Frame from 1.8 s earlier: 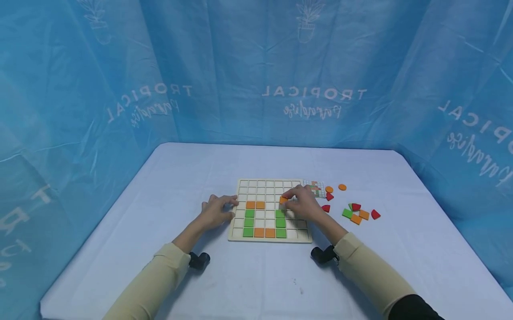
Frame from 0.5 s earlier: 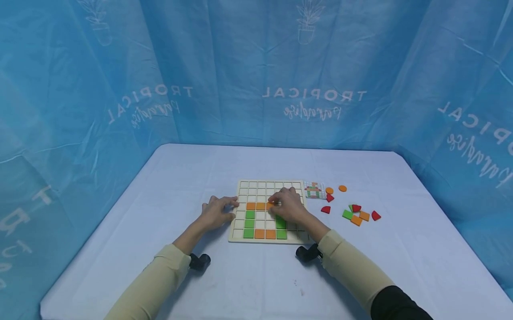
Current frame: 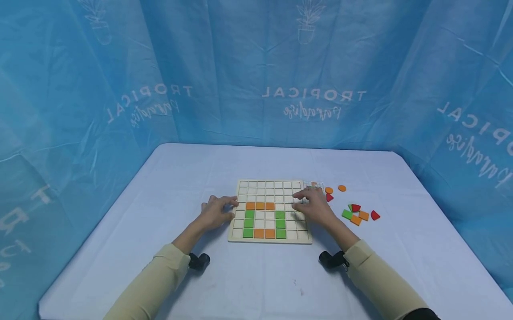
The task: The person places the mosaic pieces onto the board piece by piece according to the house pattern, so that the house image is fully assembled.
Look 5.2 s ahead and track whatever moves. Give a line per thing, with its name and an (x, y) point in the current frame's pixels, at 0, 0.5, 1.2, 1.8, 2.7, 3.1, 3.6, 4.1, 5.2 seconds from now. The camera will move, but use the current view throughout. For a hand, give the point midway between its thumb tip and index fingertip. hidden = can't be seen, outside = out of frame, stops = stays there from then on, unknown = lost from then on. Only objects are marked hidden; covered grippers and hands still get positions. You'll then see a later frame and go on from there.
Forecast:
orange square tile: (364, 215) (364, 215) (363, 216) (363, 215) (323, 207) (297, 206) (280, 204) stops
right hand: (287, 200) (335, 204) (356, 214) (357, 215) (316, 206) (291, 205) (273, 203) (273, 204) (314, 205)

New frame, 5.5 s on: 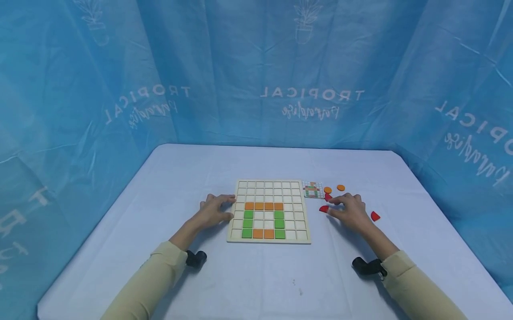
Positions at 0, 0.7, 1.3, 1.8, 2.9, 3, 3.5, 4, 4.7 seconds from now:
red quarter-circle tile: (324, 209) (323, 209) (321, 208) (275, 204) (240, 204) stops
right hand: (322, 207) (321, 208) (318, 207) (272, 203) (237, 204) (237, 204) (237, 205) (249, 199) (315, 198)

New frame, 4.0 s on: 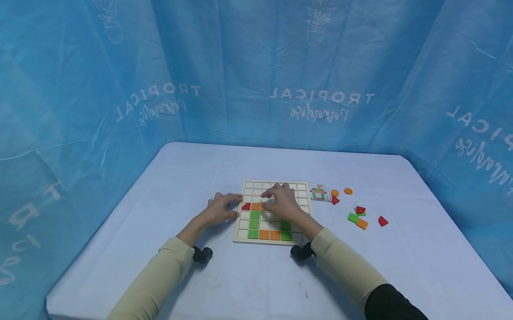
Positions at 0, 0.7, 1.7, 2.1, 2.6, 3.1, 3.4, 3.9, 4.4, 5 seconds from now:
red quarter-circle tile: (361, 210) hidden (358, 208) (357, 207) (351, 203) (311, 202) (297, 205) stops
right hand: (256, 200) (322, 201) (353, 210) (352, 208) (345, 204) (306, 203) (292, 206) (288, 207) (288, 207) (317, 205)

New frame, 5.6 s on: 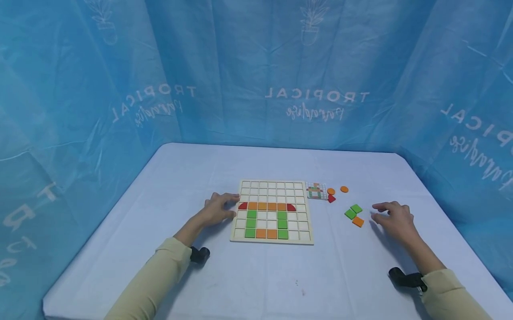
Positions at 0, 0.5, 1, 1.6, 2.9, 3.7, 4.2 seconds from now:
red quarter-circle tile: (378, 218) (378, 218) (375, 215) (371, 210) (256, 196) stops
right hand: (365, 211) (374, 217) (370, 216) (367, 211) (252, 195) stops

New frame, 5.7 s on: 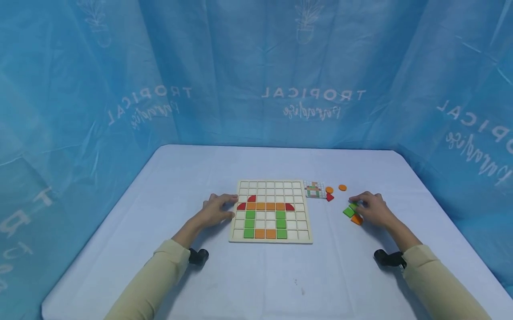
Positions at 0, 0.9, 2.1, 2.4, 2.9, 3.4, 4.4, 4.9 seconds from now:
green square tile: (354, 207) (356, 208) (274, 193) (263, 194) (261, 197) stops
right hand: (346, 204) (349, 207) (268, 193) (257, 193) (254, 196) (254, 197) (294, 195) (333, 204)

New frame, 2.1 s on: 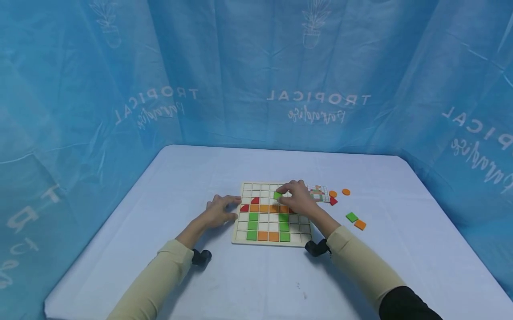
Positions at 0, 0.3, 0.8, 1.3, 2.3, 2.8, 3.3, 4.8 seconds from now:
green square tile: (277, 196) (266, 196) (264, 199) stops
green square tile: (352, 217) (352, 217) (352, 217) (352, 217) (352, 217) (352, 216) (352, 216) (305, 197)
right hand: (272, 196) (261, 196) (258, 198) (257, 199) (297, 198) (336, 208) (344, 215) (297, 197)

